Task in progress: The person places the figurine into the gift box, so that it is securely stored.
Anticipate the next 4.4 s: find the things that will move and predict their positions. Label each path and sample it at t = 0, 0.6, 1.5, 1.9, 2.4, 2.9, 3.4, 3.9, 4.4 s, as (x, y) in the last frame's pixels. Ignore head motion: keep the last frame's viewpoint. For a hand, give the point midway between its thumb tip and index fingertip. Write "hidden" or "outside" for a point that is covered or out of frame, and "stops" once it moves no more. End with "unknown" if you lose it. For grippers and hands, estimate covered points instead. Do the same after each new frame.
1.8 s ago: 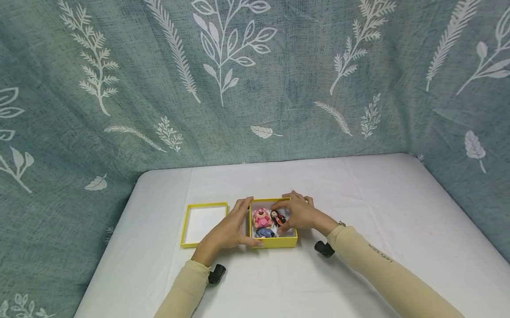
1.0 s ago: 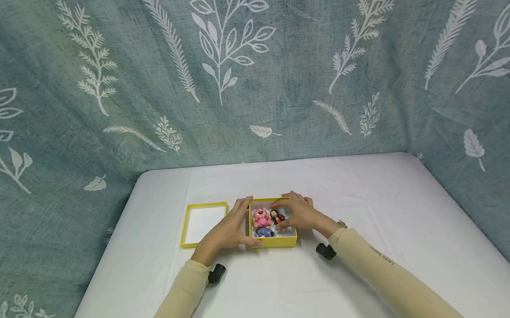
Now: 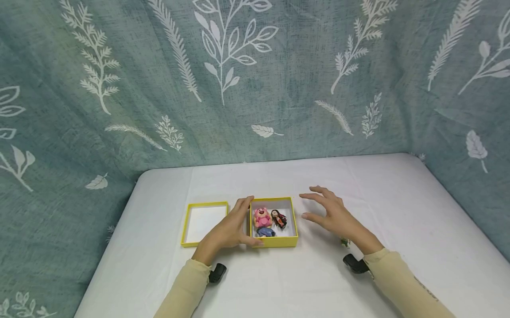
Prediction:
gray-headed figurine in yellow and green: (344, 238) (344, 238) (343, 231) (343, 229) (339, 229) (339, 231) (341, 232) (336, 224) (329, 216)
right hand: (305, 205) (340, 223) (341, 231) (341, 230) (338, 231) (339, 232) (340, 232) (337, 226) (331, 218)

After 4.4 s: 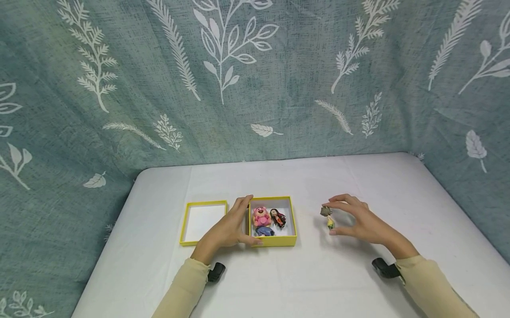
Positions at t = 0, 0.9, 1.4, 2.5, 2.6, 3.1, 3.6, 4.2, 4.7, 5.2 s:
gray-headed figurine in yellow and green: (328, 217) (300, 205) (282, 207) (278, 216) (278, 217) (279, 220) stops
right hand: (330, 217) (304, 205) (286, 207) (281, 216) (281, 217) (283, 220) stops

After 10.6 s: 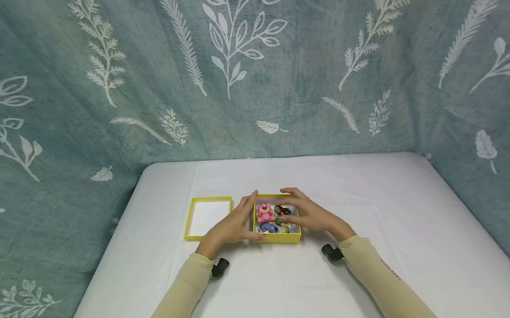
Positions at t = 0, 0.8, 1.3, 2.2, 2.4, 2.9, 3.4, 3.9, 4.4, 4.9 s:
yellow box lid with white interior: (209, 218) (209, 218) (209, 218) (211, 218) (210, 218) (210, 218) (209, 218) (210, 214) (205, 206) (223, 199)
left hand: (268, 211) (235, 201) (214, 207) (208, 212) (207, 213) (207, 214) (208, 213) (207, 210) (202, 202) (220, 197)
right hand: (284, 211) (270, 204) (232, 224) (226, 223) (231, 220) (233, 218) (232, 218) (232, 214) (229, 208) (250, 203)

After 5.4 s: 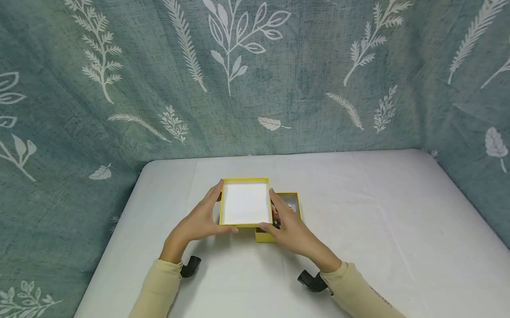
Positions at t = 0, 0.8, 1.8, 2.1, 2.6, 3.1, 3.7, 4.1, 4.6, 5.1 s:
yellow box lid with white interior: (245, 202) (262, 199) (270, 193) (268, 189) (269, 184) (271, 180) (275, 183) (274, 185) stops
left hand: (237, 202) (250, 200) (260, 199) (256, 195) (258, 196) (261, 196) (260, 200) (258, 200) (258, 202) (259, 196)
right hand: (271, 204) (284, 200) (293, 190) (295, 188) (301, 181) (299, 182) (302, 183) stops

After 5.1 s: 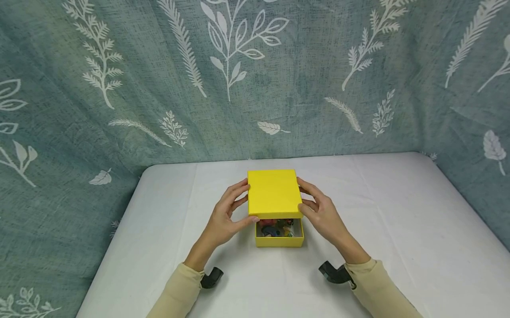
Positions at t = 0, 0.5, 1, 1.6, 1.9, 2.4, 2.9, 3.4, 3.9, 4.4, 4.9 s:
yellow box lid with white interior: (274, 193) (274, 194) (275, 195) (275, 199) (278, 203) (278, 206) (277, 209) (278, 212) (280, 214) stops
left hand: (259, 201) (260, 198) (260, 200) (266, 206) (267, 207) (268, 210) (267, 212) (268, 216) stops
right hand: (301, 190) (297, 192) (294, 197) (294, 201) (296, 204) (296, 208) (294, 210) (296, 214) stops

